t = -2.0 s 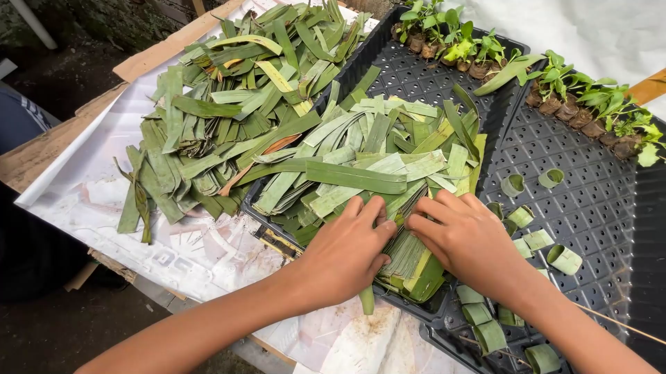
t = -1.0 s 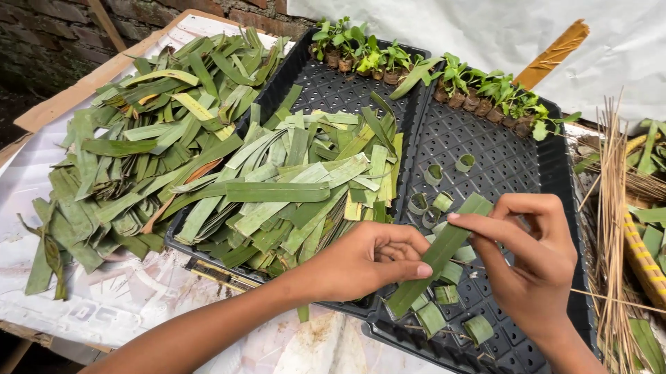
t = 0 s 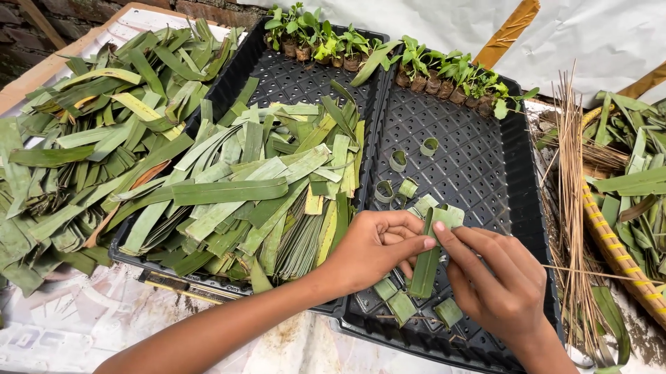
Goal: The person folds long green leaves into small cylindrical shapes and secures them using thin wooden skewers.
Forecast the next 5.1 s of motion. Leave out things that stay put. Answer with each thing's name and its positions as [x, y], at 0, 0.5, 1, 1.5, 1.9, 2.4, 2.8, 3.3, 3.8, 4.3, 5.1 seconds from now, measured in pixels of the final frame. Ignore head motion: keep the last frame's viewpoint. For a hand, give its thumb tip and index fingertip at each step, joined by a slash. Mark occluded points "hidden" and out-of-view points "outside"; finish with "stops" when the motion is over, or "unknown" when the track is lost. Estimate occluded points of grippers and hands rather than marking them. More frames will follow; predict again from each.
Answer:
green leaf strip: [429, 252] [433, 240] [423, 233] [413, 224] [420, 229] [434, 225] [421, 219] [401, 183] [399, 189] [414, 204] [412, 215]
thin wooden skewer: [552, 267] [552, 267] [552, 267] [552, 267] [552, 267] [552, 267] [535, 263] [528, 242] [520, 247] [527, 280] [536, 304]
left hand: [434, 242]/[432, 246] [428, 242]/[428, 246] [418, 229]/[426, 223] [402, 226]/[411, 214] [406, 229]/[420, 223] [428, 241]/[426, 230] [418, 230]/[418, 229] [398, 197]/[397, 196] [394, 199]/[396, 199] [409, 216]/[409, 215] [419, 235]/[417, 232]
right hand: [455, 247]/[438, 229] [446, 238]/[441, 212] [424, 243]/[422, 232] [416, 250]/[425, 244] [422, 246]/[423, 244] [436, 238]/[434, 245] [443, 269]/[463, 239] [479, 240]/[475, 241] [464, 237]/[457, 244] [436, 242]/[424, 224] [440, 252]/[429, 231]

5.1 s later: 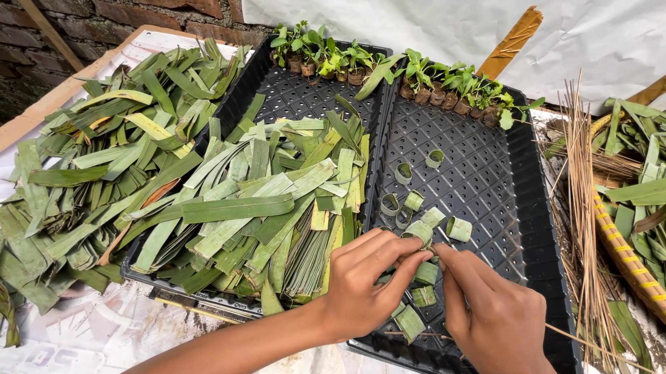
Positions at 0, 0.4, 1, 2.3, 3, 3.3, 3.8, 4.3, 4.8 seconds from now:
green leaf strip: [418, 233] [421, 240] [421, 243] [425, 242] [421, 244] [423, 247] [423, 243] stops
thin wooden skewer: [547, 325] [544, 333] [530, 328] [549, 299] [538, 312] [534, 319] [536, 311] [542, 311] [556, 291]
left hand: [426, 253]/[424, 251] [425, 260]/[425, 254] [420, 264]/[423, 256] [419, 237]/[424, 237] [416, 239]/[417, 244] [419, 242]/[419, 246] [413, 239]/[425, 239] [428, 251]/[425, 252] [421, 246]/[423, 251]
right hand: [448, 268]/[436, 247] [448, 273]/[438, 250] [446, 265]/[434, 260] [448, 262]/[440, 252] [441, 260]/[432, 268] [445, 261]/[436, 264] [440, 255]/[436, 265] [442, 258]/[442, 272] [441, 260]/[451, 274]

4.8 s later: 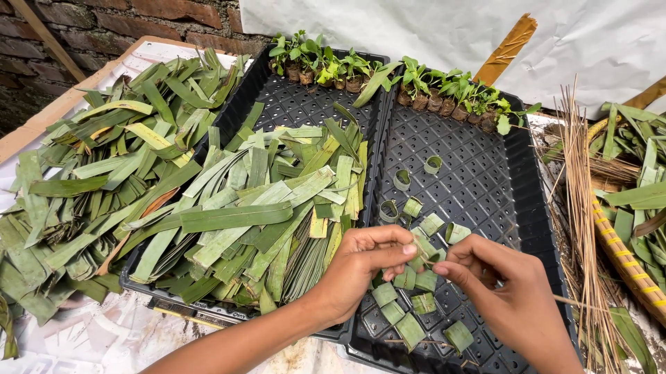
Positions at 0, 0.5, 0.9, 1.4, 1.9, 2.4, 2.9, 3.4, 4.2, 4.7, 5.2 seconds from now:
green leaf strip: [423, 247] [421, 238] [413, 241] [404, 248] [400, 256] hidden hidden hidden hidden hidden hidden
green leaf strip: hidden hidden hidden hidden hidden hidden hidden hidden [355, 226] [456, 194] [492, 246]
thin wooden skewer: [554, 297] [544, 281] [569, 312] [558, 282] [537, 307] stops
left hand: [418, 252]/[420, 258] [417, 243]/[417, 246] [415, 251]/[414, 248] [377, 247]/[400, 241] [371, 242]/[386, 247] [297, 293]/[294, 270] [288, 297]/[287, 289] [287, 295]/[286, 287] [318, 274]/[344, 270] [443, 230]/[440, 233] [471, 256]/[496, 267]
right hand: [438, 266]/[449, 280] [439, 258]/[442, 270] [475, 257]/[464, 252] [457, 254]/[456, 255] [440, 288]/[443, 271] [362, 275]/[359, 253] [309, 306]/[321, 294] [304, 303]/[306, 291] [379, 274]/[378, 273] [489, 224]/[497, 207] [527, 212]/[524, 211]

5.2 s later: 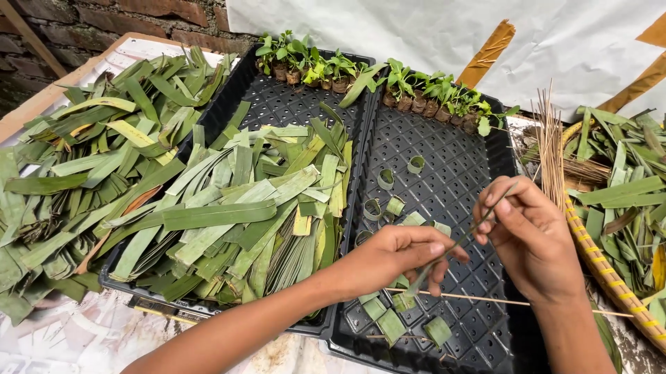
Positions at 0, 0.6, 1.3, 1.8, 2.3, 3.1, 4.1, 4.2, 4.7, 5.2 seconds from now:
green leaf strip: [463, 239] [437, 241] [433, 232] [429, 237] [437, 232] [442, 229] [414, 209] [418, 213] [423, 221] [418, 214]
thin wooden skewer: [510, 301] [510, 301] [510, 301] [510, 301] [510, 301] [510, 301] [514, 275] [519, 269] [518, 295] [520, 298]
left hand: [443, 249]/[466, 260] [438, 239]/[437, 242] [429, 238]/[427, 236] [424, 225]/[429, 217] [423, 230]/[429, 220] [430, 235]/[433, 232] [410, 214]/[409, 212] [413, 218]/[413, 216] [418, 229]/[418, 225] [417, 224]/[413, 224]
right hand: [495, 207]/[492, 205] [464, 221]/[462, 216] [452, 228]/[456, 197] [425, 245]/[423, 229] [440, 245]/[454, 242] [457, 236]/[447, 248] [471, 268]/[466, 261] [477, 253]/[474, 252] [432, 247]/[427, 251] [438, 236]/[428, 236]

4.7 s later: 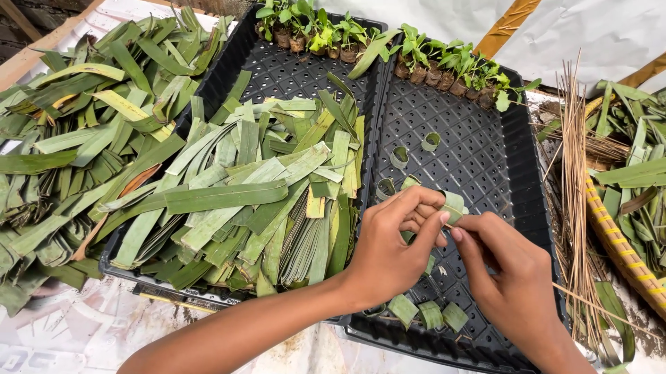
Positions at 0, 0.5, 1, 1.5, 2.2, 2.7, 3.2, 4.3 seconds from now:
thin wooden skewer: [552, 284] [557, 289] [560, 285] [557, 286] [545, 299] [535, 299] [550, 295] [543, 291]
right hand: [458, 233]/[451, 237] [466, 222]/[455, 222] [464, 223]/[453, 218] [460, 226]/[454, 225] [465, 229]/[452, 224] [461, 227]/[448, 230] [468, 225]/[457, 226] [466, 229]/[451, 233]

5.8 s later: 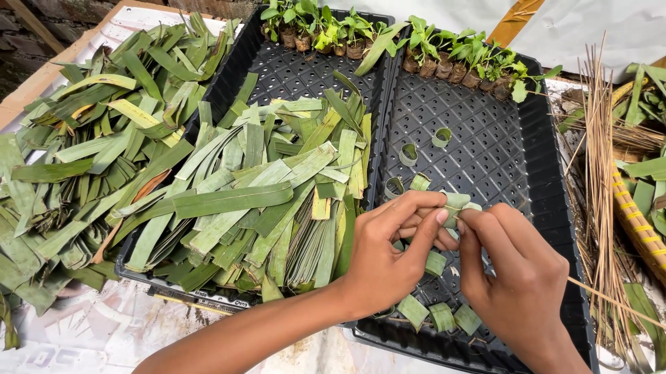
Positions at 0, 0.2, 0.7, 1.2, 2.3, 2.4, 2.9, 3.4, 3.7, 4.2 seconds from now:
green leaf strip: [456, 207] [453, 204] [449, 211] [444, 211] [442, 208] [448, 207] [453, 208] [451, 203] [440, 202] [426, 192]
thin wooden skewer: [568, 278] [574, 269] [577, 280] [556, 283] [556, 293] [564, 294] [551, 279] [567, 282] [568, 283] [552, 279]
left hand: [444, 217]/[449, 210] [438, 205]/[445, 202] [443, 204]/[447, 211] [439, 204]/[439, 212] [433, 202]/[442, 206] [443, 212]/[455, 210] [444, 219]/[452, 213] [450, 216]/[444, 206] [439, 204]/[437, 215] [427, 196]/[422, 202]
right hand: [474, 221]/[463, 225] [472, 219]/[464, 224] [473, 221]/[466, 233] [464, 225]/[458, 232] [460, 224]/[451, 229] [465, 222]/[458, 232] [467, 222]/[459, 227] [464, 221]/[456, 224] [456, 222]/[457, 231] [448, 225]/[449, 224]

